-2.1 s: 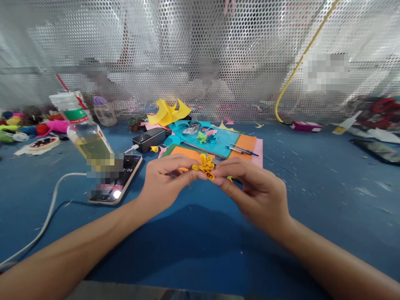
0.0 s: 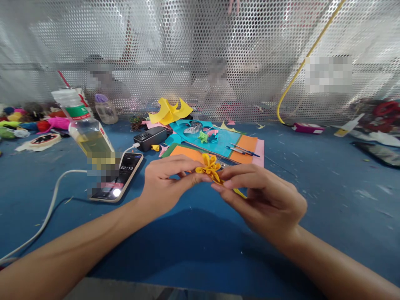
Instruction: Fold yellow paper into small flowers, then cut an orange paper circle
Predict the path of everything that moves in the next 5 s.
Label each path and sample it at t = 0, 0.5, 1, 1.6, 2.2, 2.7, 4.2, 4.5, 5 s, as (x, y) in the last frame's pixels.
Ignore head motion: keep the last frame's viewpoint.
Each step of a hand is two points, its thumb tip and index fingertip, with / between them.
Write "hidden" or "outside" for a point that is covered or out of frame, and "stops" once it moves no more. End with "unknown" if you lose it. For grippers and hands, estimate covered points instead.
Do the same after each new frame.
left hand: (206, 177)/(211, 176) (206, 177)/(212, 168) (208, 180)/(213, 171) (209, 180)/(209, 169) (205, 168)/(208, 162) (207, 179)/(213, 166) (205, 166)/(212, 165) (206, 165)/(212, 162) (207, 165)/(199, 160)
right hand: (219, 188)/(224, 190) (222, 186)/(219, 176) (218, 183)/(211, 181) (225, 173)/(225, 172) (223, 168)/(224, 165) (221, 176)/(221, 177) (217, 183)/(216, 181) (216, 187)/(213, 191) (218, 177)/(222, 159)

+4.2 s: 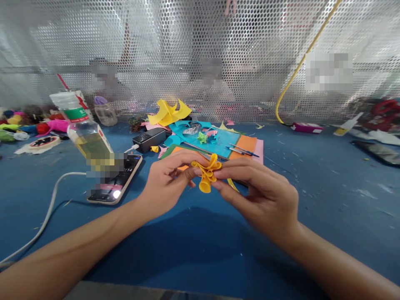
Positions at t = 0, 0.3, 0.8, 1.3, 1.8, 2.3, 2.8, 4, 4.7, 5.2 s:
folded yellow paper flower: (207, 172) (204, 171) (205, 168) (210, 167) (211, 168) (211, 166) (219, 171) (210, 162) (208, 165) (205, 167)
left hand: (202, 167)/(210, 166) (203, 167)/(210, 163) (205, 166)/(197, 161) (211, 186)/(207, 172) (202, 173)/(215, 169) (201, 169)/(202, 157) (205, 183)/(213, 176) (203, 169)/(195, 161) (205, 176)/(193, 162) (202, 175)/(195, 164)
right hand: (215, 184)/(213, 183) (214, 189)/(211, 193) (216, 178)/(219, 160) (216, 175)/(216, 165) (221, 173)/(218, 164) (223, 173)/(219, 163) (226, 174)/(224, 157) (220, 172)/(222, 157) (215, 178)/(215, 169) (215, 179)/(214, 165)

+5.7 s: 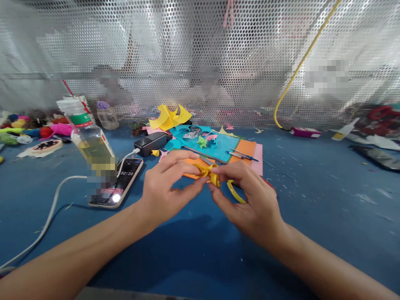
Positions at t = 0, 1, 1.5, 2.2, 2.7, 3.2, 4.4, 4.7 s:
left hand: (203, 177)/(200, 177) (201, 180)/(205, 172) (207, 185)/(207, 171) (200, 177)/(207, 169) (201, 180)/(207, 171) (213, 188)/(207, 172) (201, 178)/(203, 165) (204, 179)/(203, 165)
right hand: (214, 184)/(212, 174) (216, 185)/(214, 171) (216, 184)/(217, 170) (221, 184)/(216, 186) (221, 183)/(211, 185) (223, 178)/(218, 178) (206, 181)/(204, 169) (207, 181)/(204, 171)

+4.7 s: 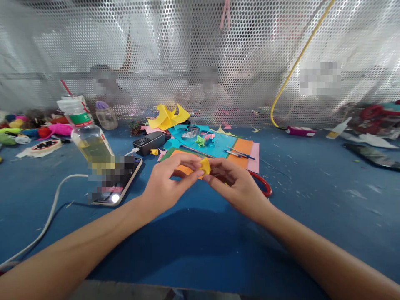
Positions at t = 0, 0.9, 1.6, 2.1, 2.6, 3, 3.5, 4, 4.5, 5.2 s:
folded yellow paper flower: (205, 167) (210, 168) (204, 168) (201, 171) (213, 170) (207, 164) (199, 169) (202, 166) (209, 170) (210, 174)
left hand: (202, 175)/(200, 162) (204, 171)/(196, 170) (204, 171)/(197, 167) (205, 170)/(205, 162) (205, 174)/(193, 168) (214, 188)/(204, 169) (205, 176)/(204, 163) (202, 172)/(201, 163) (203, 174)/(203, 165) (201, 177)/(208, 177)
right hand: (204, 177)/(201, 168) (207, 171)/(208, 167) (208, 173)/(211, 176) (199, 185)/(208, 179) (206, 175)/(216, 176) (208, 180)/(206, 163) (203, 176)/(205, 165) (206, 173)/(213, 173) (208, 175)/(209, 166) (203, 180)/(204, 179)

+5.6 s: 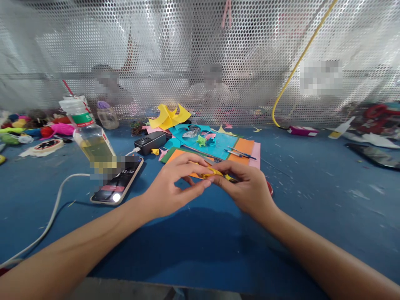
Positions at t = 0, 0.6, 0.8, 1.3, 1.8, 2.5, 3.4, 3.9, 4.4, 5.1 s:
folded yellow paper flower: (214, 173) (213, 174) (214, 172) (210, 179) (208, 186) (205, 181) (208, 183) (207, 183) (208, 177) (207, 167)
left hand: (208, 183)/(217, 177) (208, 178)/(210, 166) (208, 176)/(207, 164) (207, 171)/(209, 168) (210, 180)/(210, 176) (204, 173)/(204, 170) (204, 177)/(210, 169) (205, 181)/(209, 174) (206, 178)/(206, 170) (205, 173)/(201, 166)
right hand: (207, 175)/(208, 174) (206, 177)/(211, 177) (207, 175)/(214, 175) (204, 180)/(210, 175) (205, 183)/(213, 185) (205, 180)/(205, 185) (206, 180)/(206, 183) (208, 179)/(208, 185) (203, 181)/(205, 180) (209, 174)/(212, 166)

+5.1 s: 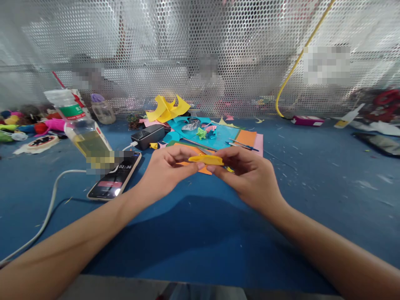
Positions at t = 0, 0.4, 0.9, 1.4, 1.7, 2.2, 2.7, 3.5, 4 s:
folded yellow paper flower: (206, 160) (202, 166) (205, 176) (201, 169) (200, 168) (207, 166) (206, 161) (207, 174) (205, 180)
left hand: (205, 167)/(200, 160) (201, 170)/(202, 166) (198, 175)/(203, 183) (205, 174)/(210, 175) (208, 175)/(206, 179) (206, 162)/(215, 160) (209, 170)/(207, 153) (206, 171)/(203, 163) (206, 179)/(204, 171)
right hand: (208, 168)/(212, 159) (210, 172)/(211, 167) (218, 176)/(214, 183) (213, 173)/(215, 174) (205, 176)/(205, 169) (207, 164)/(209, 160) (212, 161)/(217, 156) (204, 167)/(206, 171) (204, 178)/(204, 178)

